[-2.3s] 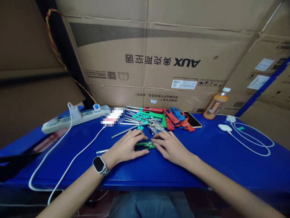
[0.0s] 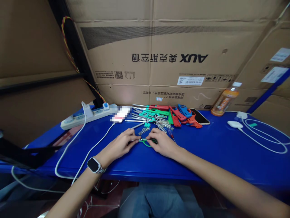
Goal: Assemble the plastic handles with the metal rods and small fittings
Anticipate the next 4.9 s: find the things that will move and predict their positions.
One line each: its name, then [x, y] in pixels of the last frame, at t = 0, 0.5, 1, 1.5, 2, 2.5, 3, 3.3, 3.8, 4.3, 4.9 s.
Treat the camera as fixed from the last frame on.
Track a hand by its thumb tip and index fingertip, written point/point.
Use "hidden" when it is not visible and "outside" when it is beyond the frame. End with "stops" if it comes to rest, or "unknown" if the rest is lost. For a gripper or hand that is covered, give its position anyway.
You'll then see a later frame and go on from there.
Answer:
green lighter body with metal rod: [147, 142] [147, 142] [146, 142] [147, 139] [154, 139] stops
small teal trigger fitting: hidden hidden hidden hidden hidden hidden hidden [152, 119] [156, 126] [154, 126] [150, 138]
left hand: [139, 141]/[144, 139] [140, 140]/[143, 140] [140, 140]/[140, 144] [143, 138]/[142, 139] [148, 122]/[147, 125] [147, 122]/[146, 125] [148, 123]/[147, 126] [149, 120]/[151, 121] [157, 132]/[160, 125] [153, 126]/[155, 126] [148, 136]/[150, 138]
right hand: [148, 141]/[146, 142] [149, 140]/[146, 142] [149, 140]/[146, 142] [149, 137]/[146, 137] [159, 120]/[157, 121] [152, 119]/[153, 118] [152, 120]/[153, 120] [154, 116]/[153, 115] [155, 122]/[158, 124] [156, 128]/[156, 128] [162, 146]/[157, 143]

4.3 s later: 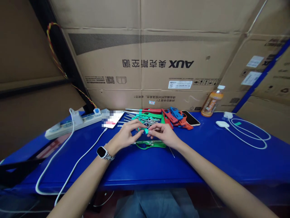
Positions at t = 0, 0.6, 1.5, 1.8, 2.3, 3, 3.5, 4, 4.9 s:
small teal trigger fitting: [146, 131] [142, 143] [146, 144] [146, 143] [145, 142] [143, 141] [144, 141] [144, 142] [147, 142]
left hand: [145, 131]/[147, 130] [141, 141]/[143, 143] [143, 142]/[145, 144] [144, 142]/[145, 142] [144, 142]/[145, 142] [143, 148]/[142, 149] [144, 147]/[142, 149] [144, 148]/[142, 149] [151, 125]/[150, 128]
right hand: [147, 133]/[148, 132] [155, 150]/[150, 148] [155, 152]/[150, 148] [154, 150]/[151, 149] [145, 143]/[145, 140] [147, 143]/[145, 143] [147, 142]/[146, 142] [146, 145]/[147, 145] [163, 117]/[160, 117]

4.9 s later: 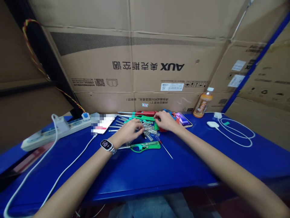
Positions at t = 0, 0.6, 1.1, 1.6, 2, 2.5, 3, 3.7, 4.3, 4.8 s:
green plastic handle cover: [156, 125] [157, 123] [150, 120] [149, 126] [142, 128] [146, 137] [144, 145] [143, 145] stops
left hand: [144, 128]/[143, 132] [155, 124]/[153, 125] [147, 122]/[146, 123] [148, 129]/[146, 133] [130, 124]/[133, 129] [134, 134]/[135, 132] [132, 139]/[132, 143] [131, 147]/[132, 146] [131, 148]/[130, 148] [129, 149]/[128, 147]
right hand: [156, 120]/[153, 120] [161, 125]/[163, 127] [161, 125]/[163, 129] [148, 122]/[148, 128] [147, 129]/[144, 134] [147, 142]/[144, 133] [147, 149]/[144, 143] [146, 148]/[142, 144] [146, 150]/[143, 144] [145, 151]/[143, 146]

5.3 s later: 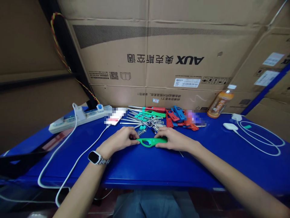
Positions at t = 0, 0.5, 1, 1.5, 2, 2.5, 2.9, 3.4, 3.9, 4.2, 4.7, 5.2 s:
green lighter body with metal rod: [148, 143] [149, 143] [148, 138] [154, 123] [145, 124] [130, 117] [135, 120] [134, 121] [136, 124] [138, 128] [139, 129] [146, 130]
green plastic handle cover: [153, 142] [154, 142] [153, 138] [157, 127] [147, 130] hidden hidden hidden hidden hidden hidden hidden
small teal collar ring: hidden hidden hidden hidden hidden hidden hidden [146, 127] [168, 114] [168, 117] [166, 121] [151, 129]
left hand: [140, 142]/[139, 141] [140, 142]/[138, 140] [141, 136]/[141, 136] [142, 113]/[141, 115] [144, 107]/[147, 112] [138, 113]/[136, 117] [142, 119]/[140, 122] [141, 119]/[138, 124] [144, 123]/[142, 127] [147, 128]/[143, 132] [146, 129]/[144, 133] [151, 132]/[151, 121]
right hand: [156, 146]/[154, 141] [157, 145]/[157, 141] [156, 143]/[154, 142] [159, 129]/[160, 136] [146, 128]/[145, 133] [142, 128]/[145, 126] [145, 128]/[146, 126] [145, 129]/[147, 127] [169, 114]/[167, 115] [170, 115]/[167, 115] [168, 119]/[168, 121] [152, 128]/[153, 127]

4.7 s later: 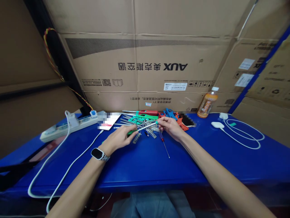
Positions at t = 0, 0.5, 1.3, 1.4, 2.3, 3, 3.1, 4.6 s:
green lighter body with metal rod: [131, 132] [138, 133] [137, 132] [137, 127] [136, 126] [140, 144] [142, 143] [132, 148]
green plastic handle cover: hidden hidden hidden hidden [140, 129] [148, 143] [148, 142] [139, 146]
small teal collar ring: [157, 123] [142, 132] [139, 129] [140, 123] [127, 122] hidden hidden hidden
red-handled screwdriver: [163, 141] [163, 141] [163, 141] [163, 141] [163, 141] [164, 141] [163, 139] [141, 123]
left hand: [138, 132]/[136, 136] [143, 135]/[143, 124] [142, 133]/[145, 124] [142, 128]/[144, 119] [125, 122]/[126, 131] [147, 147]/[145, 140] [149, 146]/[147, 139] [132, 130]/[133, 130]
right hand: [158, 121]/[159, 123] [142, 131]/[144, 130] [136, 130]/[142, 129] [139, 129]/[142, 127] [146, 132]/[145, 136] [159, 134]/[159, 135] [160, 135]/[163, 137] [140, 122]/[142, 121]

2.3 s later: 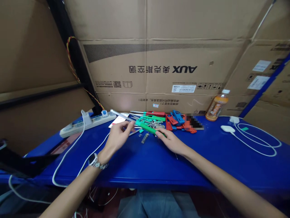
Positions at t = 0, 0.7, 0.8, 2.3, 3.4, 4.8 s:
green lighter body with metal rod: [145, 127] [148, 144] [149, 143] [141, 147] [141, 147] [148, 143]
green plastic handle cover: [149, 129] [155, 143] [156, 143] [147, 146] [147, 146] [151, 142]
red-handled screwdriver: [176, 157] [171, 142] [171, 140] [150, 124] [157, 124] [156, 127]
left hand: [136, 122]/[136, 131] [155, 147]/[153, 140] [157, 146]/[155, 140] [141, 130]/[142, 130] [149, 135]/[148, 136] [155, 145]/[151, 143]
right hand: [155, 133]/[154, 136] [167, 135]/[167, 136] [168, 136]/[171, 138] [149, 122]/[151, 121] [155, 121]/[158, 122] [152, 128]/[156, 129]

